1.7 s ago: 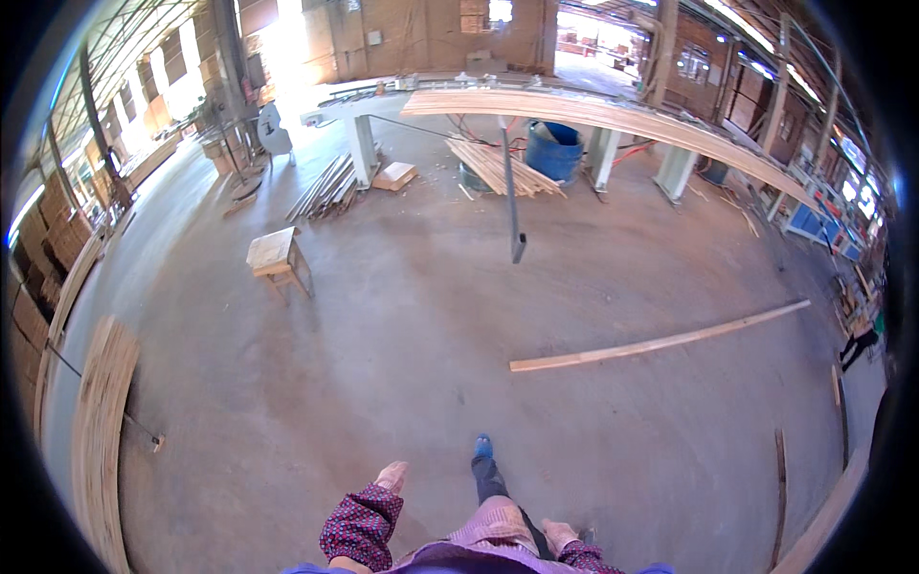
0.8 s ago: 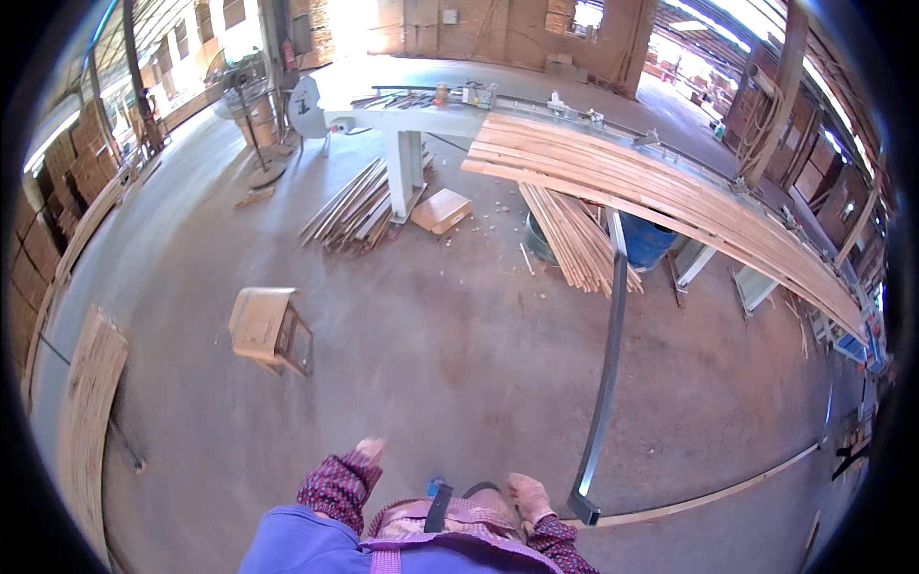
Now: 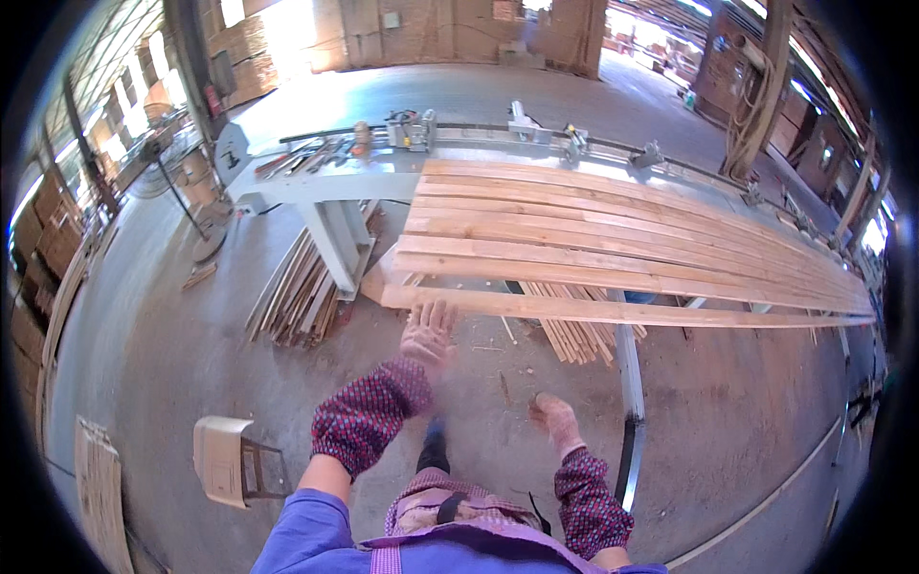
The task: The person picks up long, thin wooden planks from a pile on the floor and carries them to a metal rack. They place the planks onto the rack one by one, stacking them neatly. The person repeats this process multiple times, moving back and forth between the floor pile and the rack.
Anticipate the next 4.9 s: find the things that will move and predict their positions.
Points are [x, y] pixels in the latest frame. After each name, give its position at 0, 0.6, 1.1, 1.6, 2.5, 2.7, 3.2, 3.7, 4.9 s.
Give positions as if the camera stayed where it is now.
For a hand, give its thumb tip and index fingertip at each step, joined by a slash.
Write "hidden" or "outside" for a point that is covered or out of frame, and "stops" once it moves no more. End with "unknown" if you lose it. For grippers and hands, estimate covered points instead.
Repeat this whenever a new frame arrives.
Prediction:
bundle of long thin wooden planks: [617, 294] [649, 303] [664, 302] [669, 309] [669, 301] [663, 294] [666, 288] [659, 294] [676, 297]
left hand: [454, 346]/[449, 305] [463, 298]/[479, 281] [462, 298]/[476, 298] [479, 269]/[501, 258] [476, 257]/[483, 254] [488, 265]/[497, 274] [496, 243]/[510, 220] [493, 261]/[502, 243] [488, 285]/[492, 295]
right hand: [541, 400]/[536, 400] [568, 309]/[562, 313] [559, 304]/[551, 311] [555, 298]/[544, 304] [557, 284]/[549, 295] [555, 284]/[551, 302] [561, 275]/[558, 290] [559, 277]/[555, 288] [558, 290]/[556, 308]

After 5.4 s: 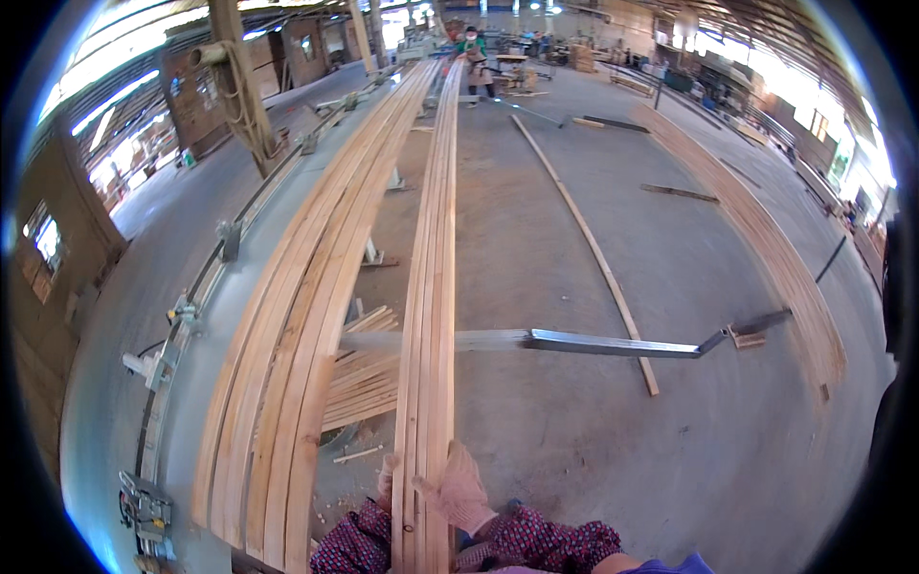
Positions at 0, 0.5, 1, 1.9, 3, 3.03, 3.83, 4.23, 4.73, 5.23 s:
bundle of long thin wooden planks: [432, 294] [598, 289] [748, 274] [749, 271] [814, 277] [815, 279] [814, 304] [799, 321] stops
left hand: [389, 455]/[432, 451] [581, 417]/[596, 414] [762, 342]/[761, 353] [758, 350]/[755, 368] [812, 297]/[807, 309] [813, 298]/[808, 310] [816, 292]/[809, 302] [801, 291]/[794, 299] [800, 287]/[790, 295] [802, 293]/[795, 302]
right hand: [419, 475]/[454, 445] [586, 478]/[617, 447] [784, 386]/[760, 390] [784, 391]/[762, 393] [840, 364]/[832, 368] [841, 369]/[834, 372] [849, 378]/[845, 383] [826, 401]/[821, 403] [817, 404]/[805, 410] [818, 396]/[809, 402]

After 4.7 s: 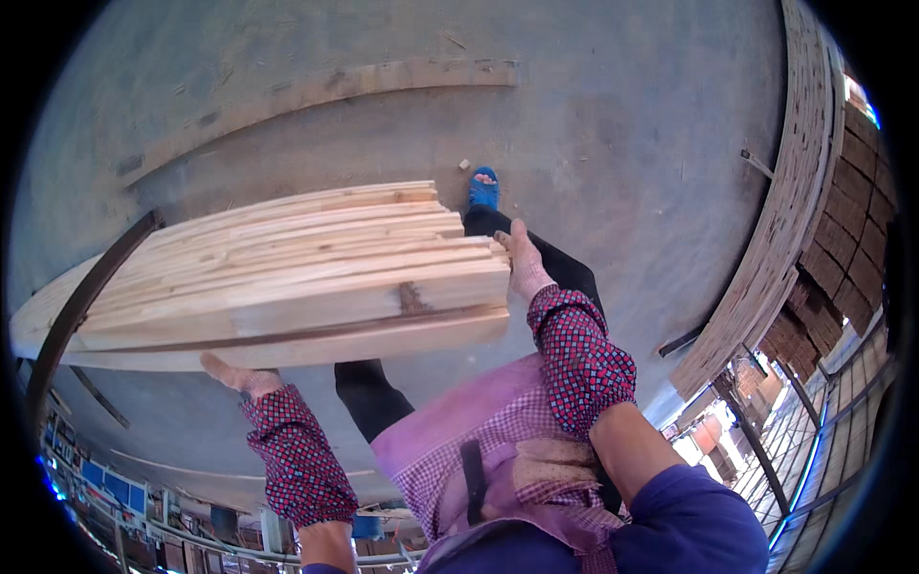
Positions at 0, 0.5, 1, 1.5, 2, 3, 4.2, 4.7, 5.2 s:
bundle of long thin wooden planks: [280, 350] [293, 360] [282, 363] [287, 364] [279, 364] [241, 375] [301, 368] [319, 381] [245, 383]
left hand: [200, 361]/[211, 332] [219, 365]/[230, 333] [201, 363]/[194, 369] [186, 332]/[188, 342] [183, 335]/[185, 346] [181, 345]/[189, 341] [168, 387]/[176, 365] [205, 401]/[171, 389] [203, 377]/[200, 363]
right hand: [517, 223]/[494, 235] [505, 226]/[488, 242] [499, 233]/[475, 248] [491, 258]/[480, 261] [471, 255]/[451, 262] [473, 236]/[446, 244] [476, 319]/[465, 312] [490, 332]/[476, 331] [494, 294]/[474, 300]

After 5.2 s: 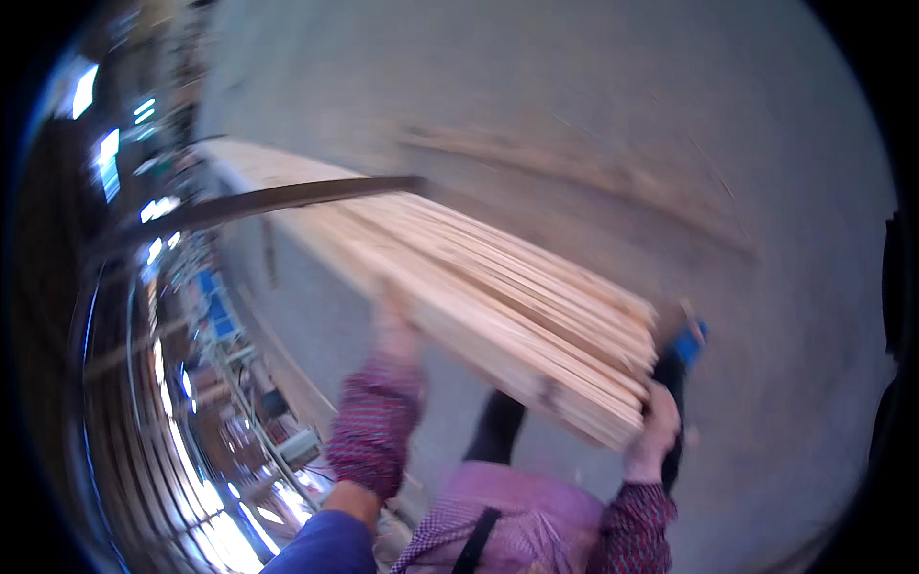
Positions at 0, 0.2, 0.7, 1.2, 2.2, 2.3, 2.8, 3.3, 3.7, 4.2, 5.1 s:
bundle of long thin wooden planks: [424, 309] [363, 271] [369, 237] [359, 250] [298, 238] [290, 239] [344, 240] [330, 236] [342, 237] stops
left hand: [392, 282]/[396, 276] [430, 281]/[423, 276] [486, 360]/[482, 339] [519, 373]/[524, 365] [220, 180]/[217, 175] [208, 177]/[200, 181] [233, 208]/[223, 200] [441, 328]/[442, 300] [524, 370]/[521, 350] [524, 332]/[499, 334] [519, 336]/[493, 336]
right hand: [658, 388]/[640, 383] [672, 360]/[656, 351] [679, 316]/[662, 318] [666, 320]/[647, 315] [671, 348]/[660, 348] [669, 348]/[658, 348] [668, 362]/[658, 361] [661, 355]/[652, 353] [667, 356]/[660, 352] [672, 358]/[665, 354] [668, 368]/[661, 366]

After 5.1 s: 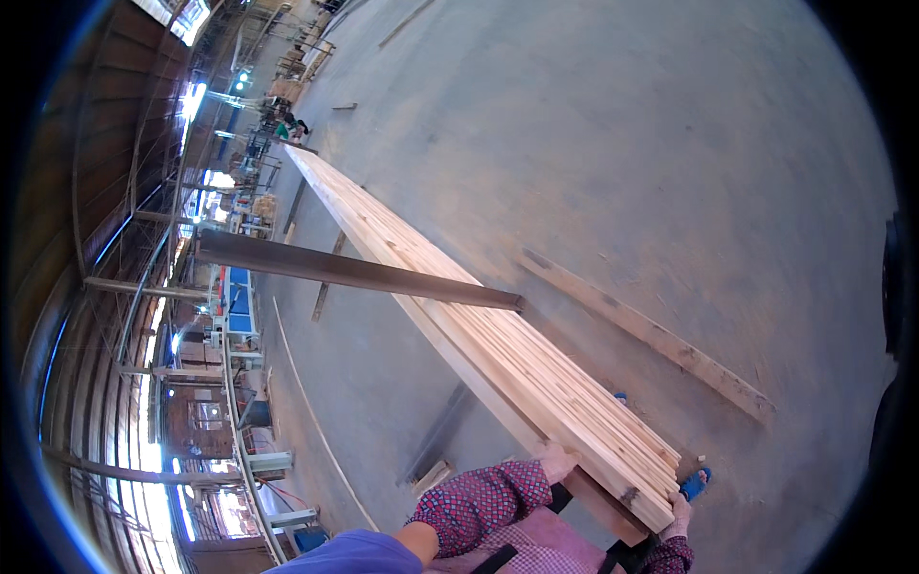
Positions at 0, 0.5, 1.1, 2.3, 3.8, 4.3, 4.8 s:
bundle of long thin wooden planks: [452, 337] [449, 339] [448, 339] [446, 333] [443, 320] [457, 337] [505, 387]
left hand: [579, 456]/[552, 451] [576, 455]/[553, 451] [574, 452]/[545, 441] [573, 448]/[545, 439] [583, 431]/[592, 417] [453, 276]/[453, 249] [552, 370]/[564, 352]
right hand: [672, 497]/[666, 495] [671, 494]/[663, 490] [670, 491]/[664, 489] [668, 486]/[661, 486] [663, 482]/[658, 478] [666, 478]/[662, 477] [653, 486]/[648, 487]

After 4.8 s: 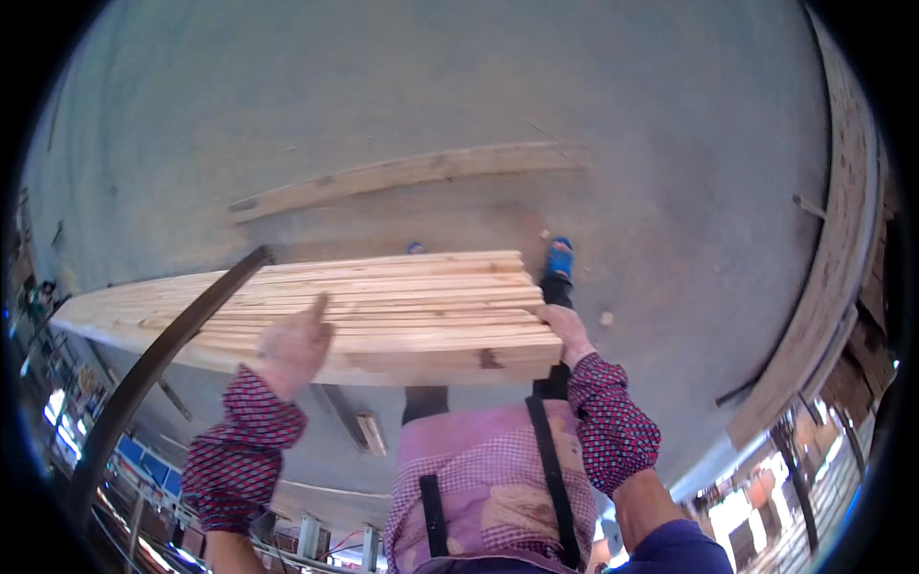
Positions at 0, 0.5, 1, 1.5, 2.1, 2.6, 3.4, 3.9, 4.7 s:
bundle of long thin wooden planks: [323, 359] [322, 361] [265, 362] [262, 361] [255, 360] [254, 360] [244, 357] [391, 388] [428, 416]
left hand: [330, 326]/[326, 295] [519, 345]/[508, 317] [487, 298]/[468, 275] [521, 317]/[503, 294] [517, 314]/[498, 294] [522, 319]/[503, 300] [513, 320]/[500, 301] [555, 391]/[534, 344] [583, 458]/[556, 392]
right hand: [541, 316]/[537, 318] [567, 305]/[552, 307] [585, 306]/[574, 305] [583, 306]/[574, 306] [579, 302]/[570, 303] [576, 301]/[567, 300] [569, 296]/[559, 294] [580, 327]/[573, 330] [598, 356]/[583, 347]

